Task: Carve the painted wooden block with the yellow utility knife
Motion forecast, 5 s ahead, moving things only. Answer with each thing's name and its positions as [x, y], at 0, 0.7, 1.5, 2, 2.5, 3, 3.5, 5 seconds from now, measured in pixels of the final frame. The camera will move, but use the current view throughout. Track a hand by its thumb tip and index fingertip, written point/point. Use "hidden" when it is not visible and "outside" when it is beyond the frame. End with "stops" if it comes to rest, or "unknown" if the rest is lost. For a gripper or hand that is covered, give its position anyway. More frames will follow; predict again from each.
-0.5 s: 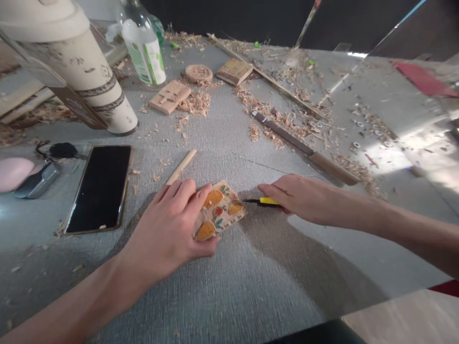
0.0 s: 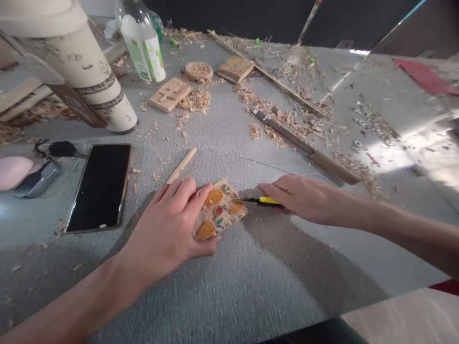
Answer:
painted wooden block: [218, 211] [217, 211] [219, 215] [218, 214] [217, 206] [208, 180] [220, 206] [217, 208]
yellow utility knife: [268, 201] [265, 201] [272, 207] [264, 207] [282, 187] [303, 165] [309, 167] [306, 170]
left hand: [212, 231]/[211, 186] [212, 229]/[211, 189] [213, 232]/[213, 190] [211, 233]/[213, 193] [206, 220]/[216, 173] [188, 206]/[221, 179] [216, 231]/[231, 205] [211, 234]/[207, 184]
right hand: [266, 198]/[278, 208] [272, 202]/[266, 202] [267, 196]/[280, 213] [263, 195]/[283, 215] unknown

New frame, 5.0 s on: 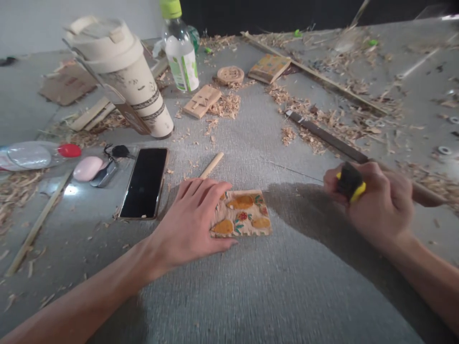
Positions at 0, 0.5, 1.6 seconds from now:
painted wooden block: [240, 214] [248, 228] [230, 222]
left hand: [232, 239]/[232, 190] [218, 229]/[249, 199] [238, 260]/[241, 195]

